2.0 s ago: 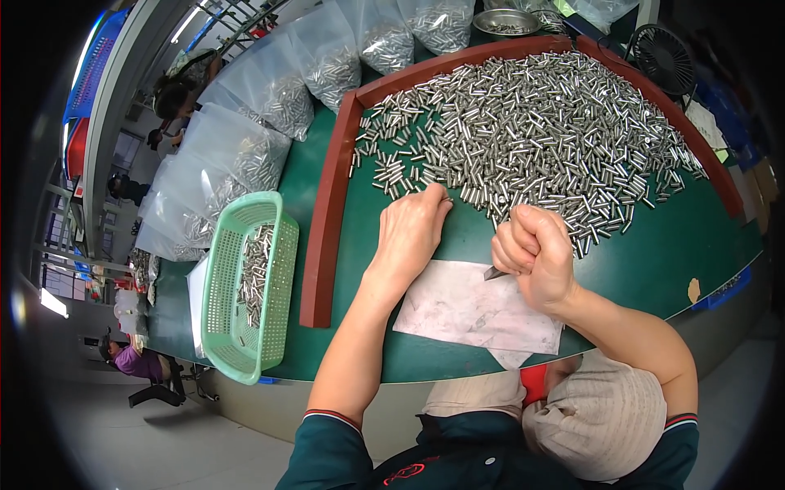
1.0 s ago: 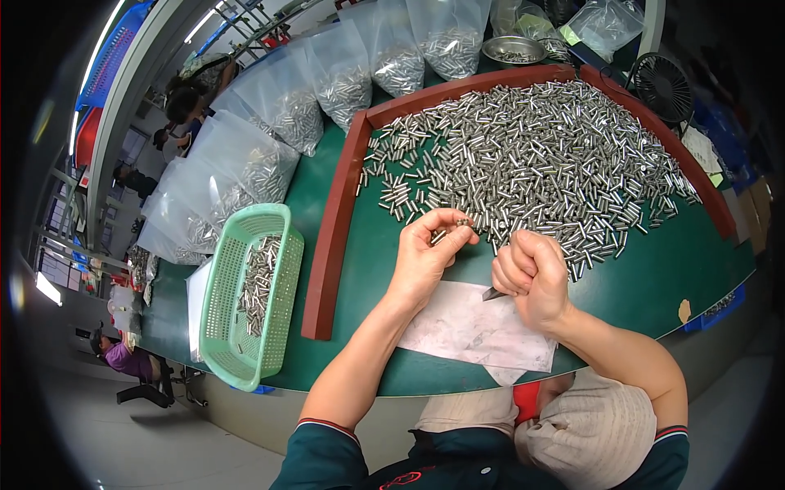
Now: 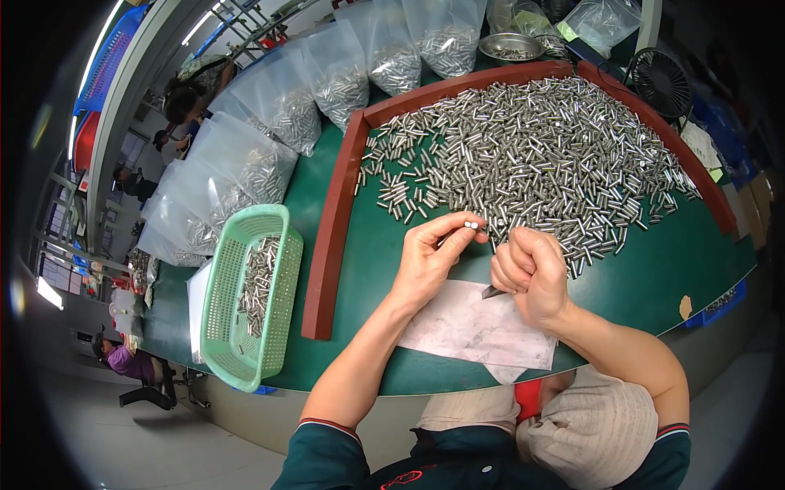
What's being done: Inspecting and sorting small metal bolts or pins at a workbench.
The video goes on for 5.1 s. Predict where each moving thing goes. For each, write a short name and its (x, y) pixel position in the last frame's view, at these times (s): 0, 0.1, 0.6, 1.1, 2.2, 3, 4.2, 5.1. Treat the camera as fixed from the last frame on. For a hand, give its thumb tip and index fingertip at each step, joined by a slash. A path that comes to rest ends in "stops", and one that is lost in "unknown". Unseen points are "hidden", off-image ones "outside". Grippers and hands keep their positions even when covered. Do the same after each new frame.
small steel pin: hidden hidden hidden (420, 216) (464, 222) (475, 285) (479, 288) (433, 217)
left hand: (467, 230)/(477, 222) (467, 230)/(478, 223) (409, 197)/(417, 221) (417, 220)/(415, 215) (459, 226)/(465, 224) (469, 293)/(459, 287) (468, 295)/(458, 291) (420, 210)/(434, 211)

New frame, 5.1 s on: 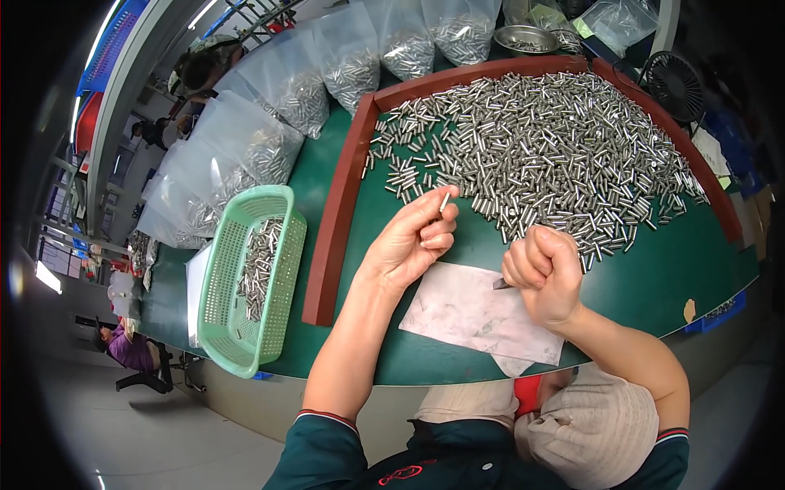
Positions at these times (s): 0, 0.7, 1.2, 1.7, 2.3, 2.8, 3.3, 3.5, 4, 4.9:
small steel pin: hidden (420, 201) (454, 201) (460, 210) (488, 277) (487, 278) (487, 276) (488, 275) (476, 233) (442, 217)
left hand: (430, 194)/(445, 196) (415, 210)/(407, 210) (444, 205)/(452, 198) (454, 211)/(465, 211) (480, 284)/(467, 276) (479, 283)/(466, 277) (478, 282)/(465, 278) (476, 280)/(466, 277) (467, 233)/(472, 234) (428, 192)/(452, 210)

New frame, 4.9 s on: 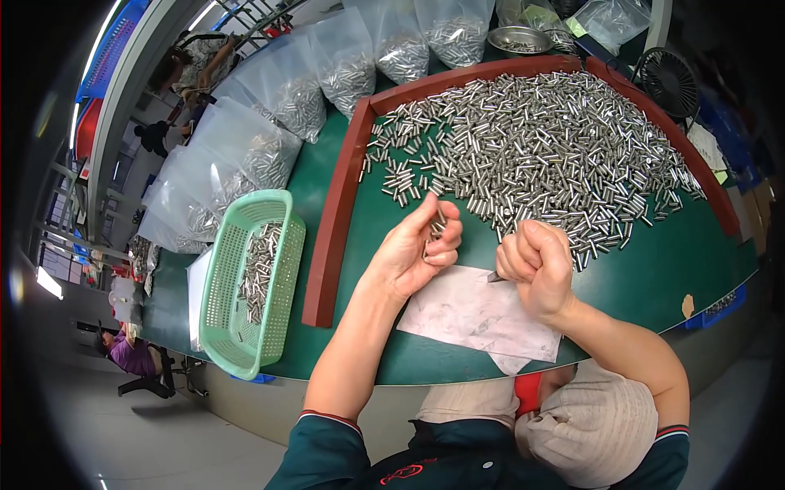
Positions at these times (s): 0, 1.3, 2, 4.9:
loose cluster of steel pins: (400, 180) (400, 182) (462, 224) hidden
left hand: (425, 195)/(449, 212) (430, 195)/(401, 161) (455, 235)/(455, 201) (424, 213)/(422, 206)

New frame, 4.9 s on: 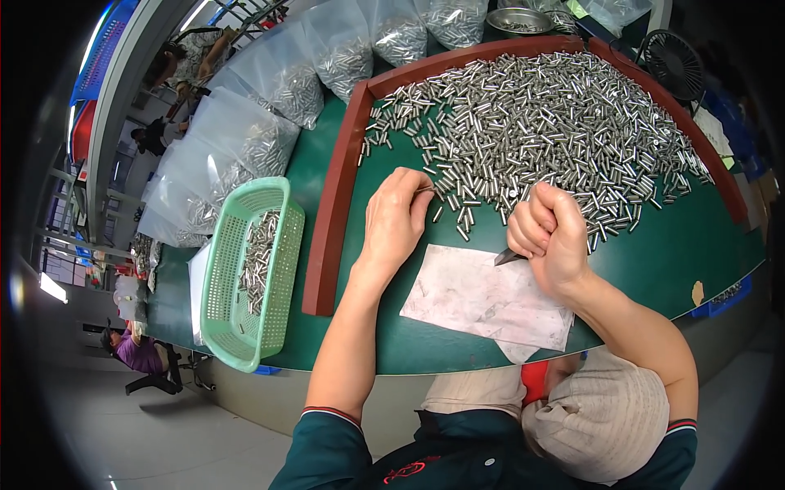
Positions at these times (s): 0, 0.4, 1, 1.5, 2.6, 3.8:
few steel pins: (430, 191) (440, 179) (441, 180) (481, 245) (485, 261) (478, 261)
left hand: (424, 196)/(422, 188) (436, 182)/(446, 174) (440, 184)/(451, 175) (472, 249)/(477, 241) (479, 264)/(479, 254) (473, 271)/(471, 252)

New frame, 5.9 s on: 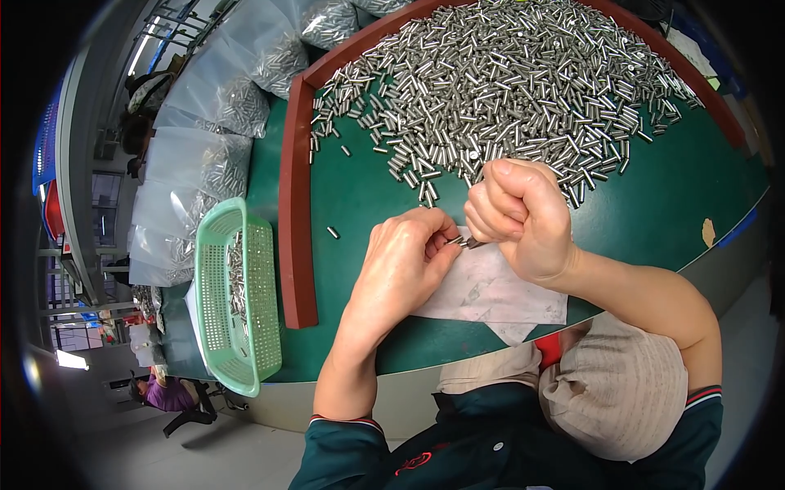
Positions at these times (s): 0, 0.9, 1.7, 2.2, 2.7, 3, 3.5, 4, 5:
few steel pins: (457, 241) (460, 241) (468, 239) (444, 230) (422, 222) (416, 223) (309, 176) hidden hidden
short steel pin: (332, 232) (332, 232) (332, 232) (332, 232) (332, 232) (332, 232) (332, 232) (332, 232) (408, 178)
left hand: (450, 250)/(443, 239) (447, 245)/(442, 242) (453, 245)/(454, 235) (434, 193)/(435, 189) (412, 229)/(405, 226) (407, 220)/(400, 218) (300, 173)/(307, 169) (331, 223)/(331, 206) (404, 175)/(413, 176)
right hand: (497, 160)/(524, 214) (483, 193)/(505, 234) (492, 164)/(522, 216) (498, 152)/(527, 203) unknown

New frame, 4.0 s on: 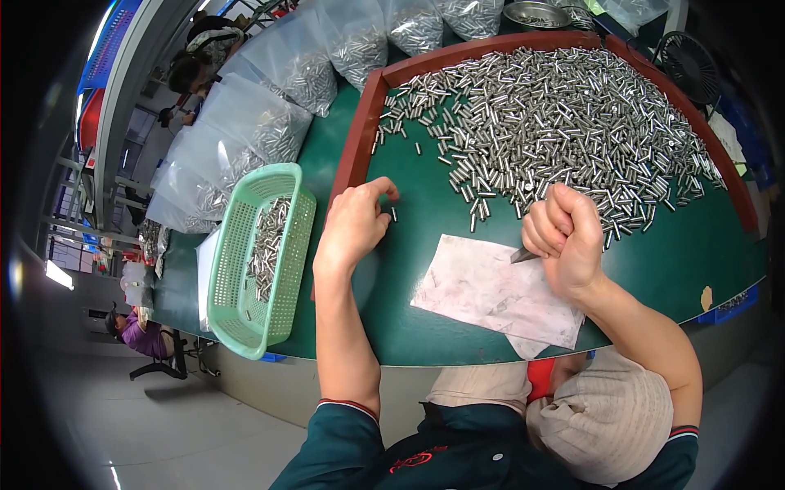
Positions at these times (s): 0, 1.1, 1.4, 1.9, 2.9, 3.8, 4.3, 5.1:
short steel pin: (394, 214) (477, 192) (474, 191) (486, 213) (507, 254) (509, 254) (502, 213) hidden
left hand: (380, 214)/(384, 200) (466, 189)/(472, 192) (464, 182)/(474, 194) (494, 226)/(489, 232) (493, 261)/(485, 253) (493, 259)/(484, 254) (491, 215)/(497, 213) (462, 228)/(464, 216)

